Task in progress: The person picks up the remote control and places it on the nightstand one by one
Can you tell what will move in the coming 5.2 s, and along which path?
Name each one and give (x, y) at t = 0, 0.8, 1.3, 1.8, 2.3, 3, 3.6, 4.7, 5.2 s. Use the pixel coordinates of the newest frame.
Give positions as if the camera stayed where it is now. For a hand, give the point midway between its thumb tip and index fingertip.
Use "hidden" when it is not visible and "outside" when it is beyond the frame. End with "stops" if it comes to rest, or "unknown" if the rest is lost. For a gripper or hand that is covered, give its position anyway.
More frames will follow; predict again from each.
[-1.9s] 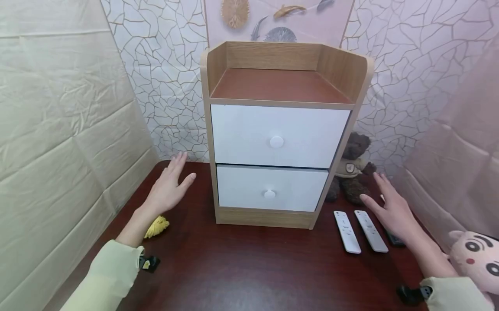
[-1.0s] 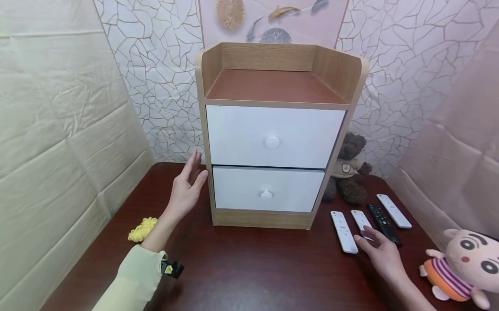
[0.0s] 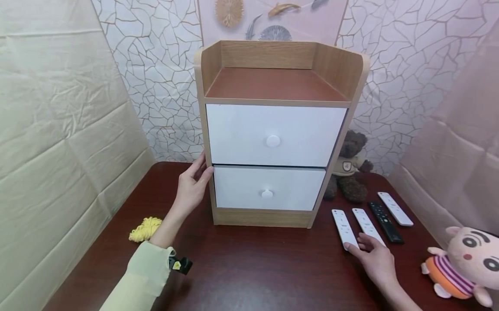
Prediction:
white remote control: (344, 229) (344, 229) (344, 228) (344, 229) (350, 226) (367, 204) (381, 190) (372, 153) (348, 123)
right hand: (355, 238) (353, 241) (354, 241) (358, 241) (365, 238) (383, 217) (403, 208) (396, 175) (372, 145)

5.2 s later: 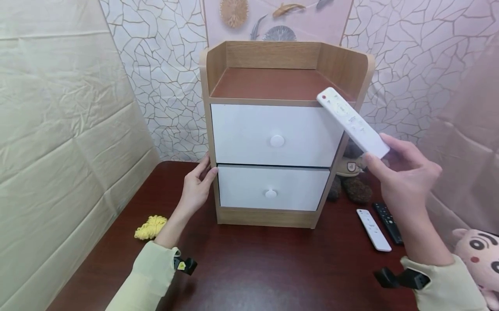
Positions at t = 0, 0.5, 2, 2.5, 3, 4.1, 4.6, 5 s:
white remote control: (352, 123) (325, 93) (270, 69) (259, 74) (253, 81) (240, 82) stops
right hand: (376, 145) (347, 113) (284, 82) (270, 84) (265, 86) (245, 87) (246, 85) (278, 88)

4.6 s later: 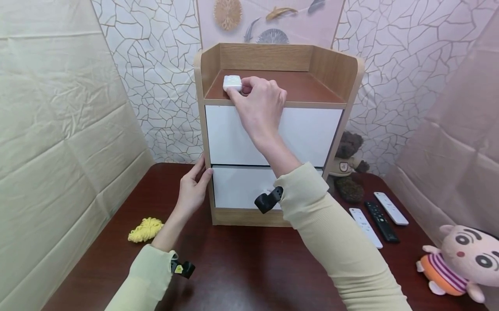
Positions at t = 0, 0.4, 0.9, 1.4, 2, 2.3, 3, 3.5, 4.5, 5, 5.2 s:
white remote control: (366, 227) (366, 227) (366, 227) (366, 227) (366, 227) (366, 227) (366, 226) (366, 226) (366, 227) (369, 219) (370, 214)
right hand: (240, 87) (271, 90) (337, 142) (391, 184) (387, 218) (384, 229) (378, 234) (374, 236) (377, 237) (381, 231) (383, 226)

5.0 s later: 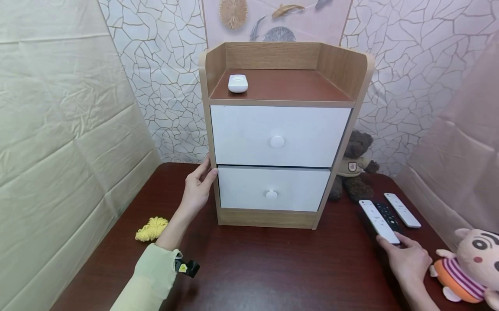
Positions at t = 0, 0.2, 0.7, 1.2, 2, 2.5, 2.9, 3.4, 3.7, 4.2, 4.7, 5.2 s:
white remote control: (379, 221) (380, 216) (384, 198) (387, 182) (385, 157) (370, 134) (348, 113) (326, 89) (313, 73) (288, 71) (278, 75) (273, 80)
right hand: (391, 233) (393, 229) (398, 212) (402, 199) (401, 178) (385, 156) (365, 135) (343, 106) (330, 90) (303, 84) (291, 83) (283, 83)

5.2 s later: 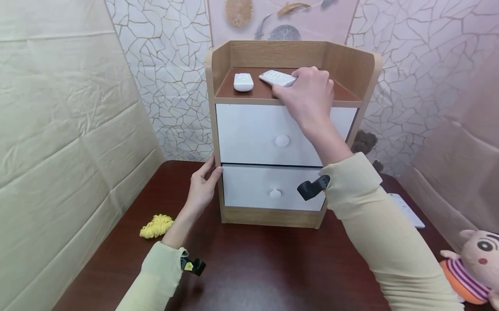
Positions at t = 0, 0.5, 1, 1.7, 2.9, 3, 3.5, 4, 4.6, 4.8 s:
white remote control: (278, 79) (276, 80) (273, 80) (269, 81) stops
right hand: (289, 82) (282, 83) (277, 86) (273, 91) (342, 88) (364, 95) (412, 148) (410, 186) (409, 212) (410, 219)

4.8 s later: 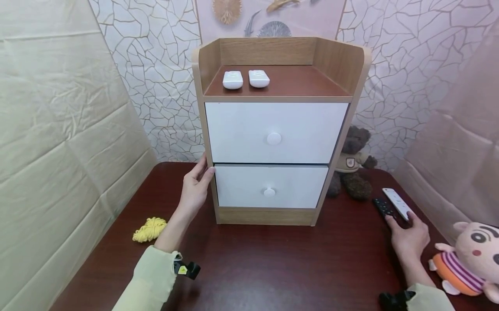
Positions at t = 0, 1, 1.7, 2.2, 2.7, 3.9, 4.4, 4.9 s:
black remote control: (386, 212) (391, 217) (396, 218) (398, 219) (400, 218) (414, 181) (423, 161) (403, 144)
right hand: (404, 213) (398, 225) (400, 225) (401, 225) (404, 223) (410, 184) (414, 170) (404, 158)

